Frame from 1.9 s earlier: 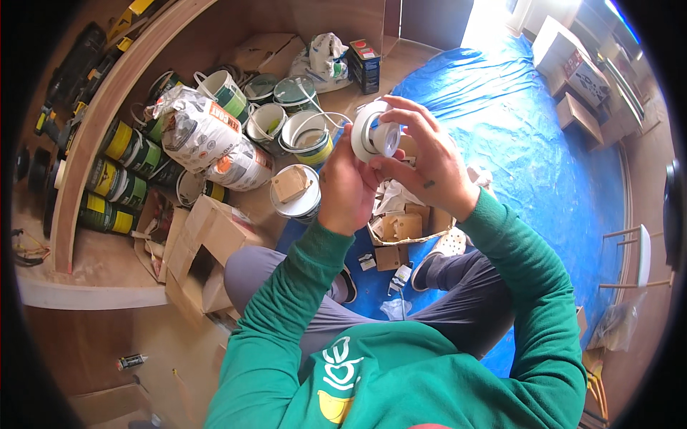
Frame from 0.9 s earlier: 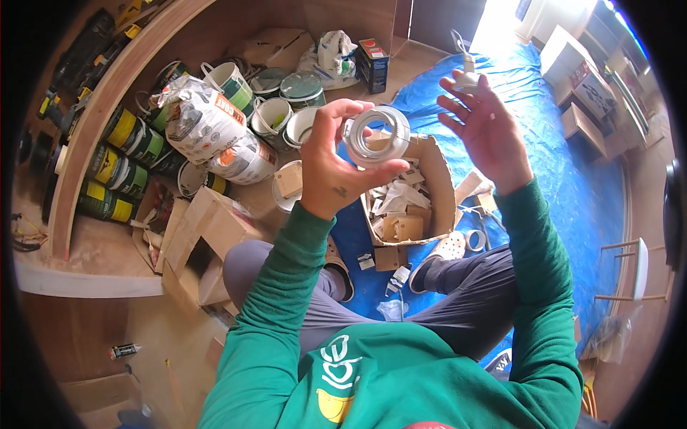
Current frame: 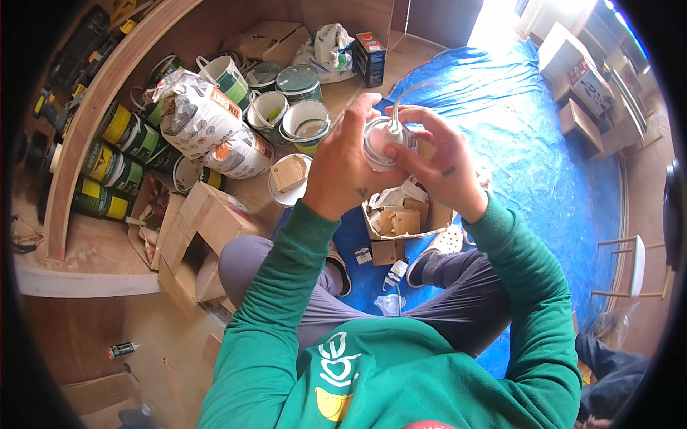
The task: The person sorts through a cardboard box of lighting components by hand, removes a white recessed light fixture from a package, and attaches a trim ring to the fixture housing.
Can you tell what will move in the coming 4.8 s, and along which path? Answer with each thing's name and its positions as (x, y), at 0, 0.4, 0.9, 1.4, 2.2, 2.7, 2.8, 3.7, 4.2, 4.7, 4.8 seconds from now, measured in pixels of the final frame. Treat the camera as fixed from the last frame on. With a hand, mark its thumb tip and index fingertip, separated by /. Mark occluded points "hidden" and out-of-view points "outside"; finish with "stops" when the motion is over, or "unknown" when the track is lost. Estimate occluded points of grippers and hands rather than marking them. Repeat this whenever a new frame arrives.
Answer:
white round trim ring with spring clips: (385, 144) (384, 143) (400, 41) outside outside (441, 9) (437, 12) (424, 23) (403, 26) (371, 31) (371, 34)
white spotlight bulb with wired socket: (394, 137) (381, 130) (400, 19) outside outside outside outside outside (422, 2) (394, 21) (390, 27)
left hand: (410, 168)/(373, 97) (409, 166)/(369, 106) (435, 43)/(396, 14) outside (388, 2)/outside (399, 18)/outside (401, 18)/outside (386, 11)/outside (330, 11)/outside (389, 22)/outside (409, 31)/outside
right hand: (390, 152)/(396, 113) (416, 170)/(393, 108) (431, 59)/(436, 17) outside (467, 16)/outside (468, 30)/outside (465, 37)/outside (451, 57)/(456, 13) (425, 60)/(423, 18) (426, 73)/(423, 58) (428, 70)/(434, 59)

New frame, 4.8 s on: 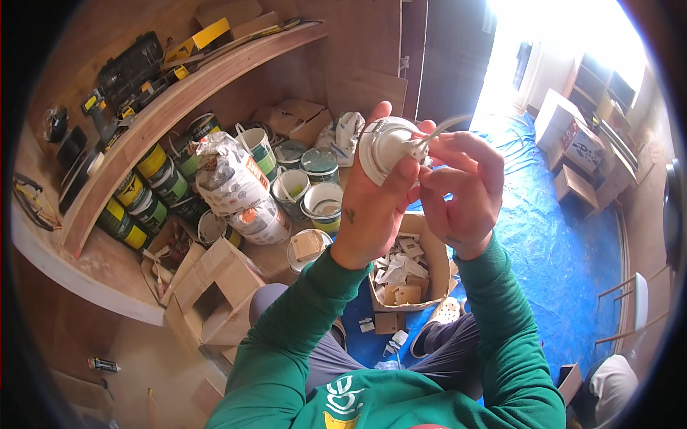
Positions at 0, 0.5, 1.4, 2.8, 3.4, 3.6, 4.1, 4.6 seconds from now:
white round trim ring with spring clips: (388, 152) (400, 160) (389, 168) (392, 169) (400, 172) (397, 174) (383, 153) (394, 155)
white spotlight bulb with wired socket: (399, 148) (399, 156) (394, 174) (409, 159) (416, 163) (413, 167) (395, 155) (407, 163)
left hand: (409, 156)/(387, 106) (390, 154)/(406, 114) (396, 186)/(409, 122) (423, 164)/(402, 138) (429, 170)/(415, 137) (427, 171)/(413, 138) (410, 163)/(395, 110) (416, 182)/(405, 104)
right hand: (421, 175)/(423, 170) (424, 171)/(443, 139) (427, 185)/(428, 154) (432, 171)/(429, 154) (436, 182)/(435, 157) (432, 187)/(421, 149) (444, 182)/(434, 164) (430, 193)/(431, 177)

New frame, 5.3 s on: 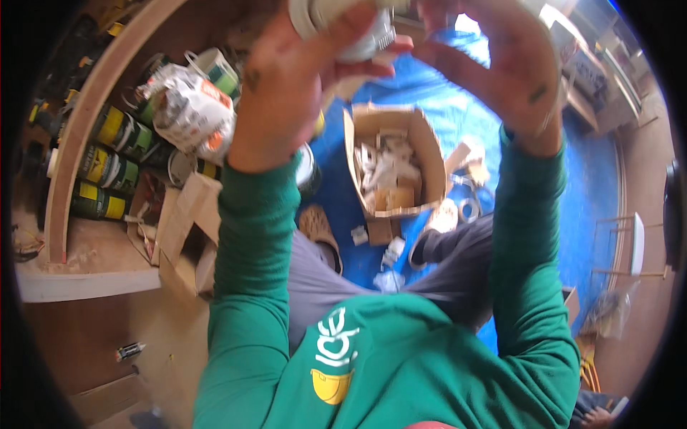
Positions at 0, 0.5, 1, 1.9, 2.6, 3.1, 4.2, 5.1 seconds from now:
white round trim ring with spring clips: (343, 27) (339, 49) (337, 63) (359, 102) (322, 94) (349, 103) (354, 109) (384, 116)
white spotlight bulb with wired socket: (341, 9) hidden hidden (425, 118) (413, 147) (399, 145) (396, 148) (411, 140)
left hand: (359, 0)/outside (391, 6)/(401, 11) (342, 24)/(359, 30) (344, 78)/(360, 80) (324, 75)/(345, 72) (336, 81)/(345, 78) (344, 87)/(344, 80) (329, 105)/(317, 84)
right hand: (425, 43)/(417, 4) (402, 38)/(424, 20) outside (408, 94)/(402, 105) (399, 128)/(390, 126) (388, 120)/(374, 116) (376, 120)/(379, 138) (391, 120)/(386, 126)

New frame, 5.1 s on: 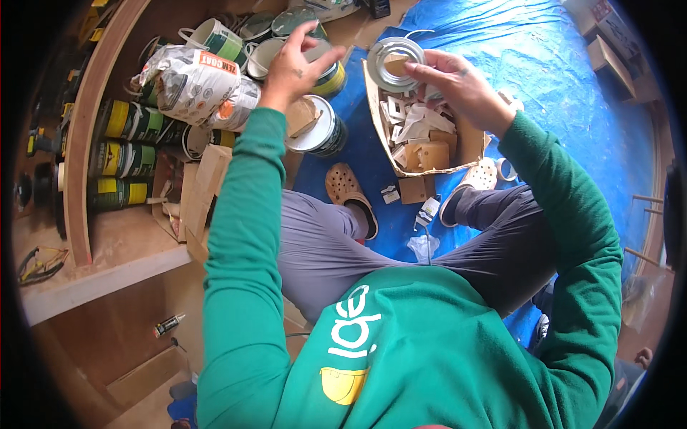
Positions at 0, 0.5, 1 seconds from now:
white round trim ring with spring clips: (396, 64) (391, 74) (416, 58)
white spotlight bulb with wired socket: (432, 91) (433, 94) (463, 79)
small brown cardboard package: (302, 116) (300, 106) (368, 38)
left hand: (330, 59)/(314, 38) (301, 124)/(299, 88) (339, 98)/(331, 32)
right hand: (405, 68)/(400, 75) (403, 69)/(399, 81) (433, 51)/(420, 62)

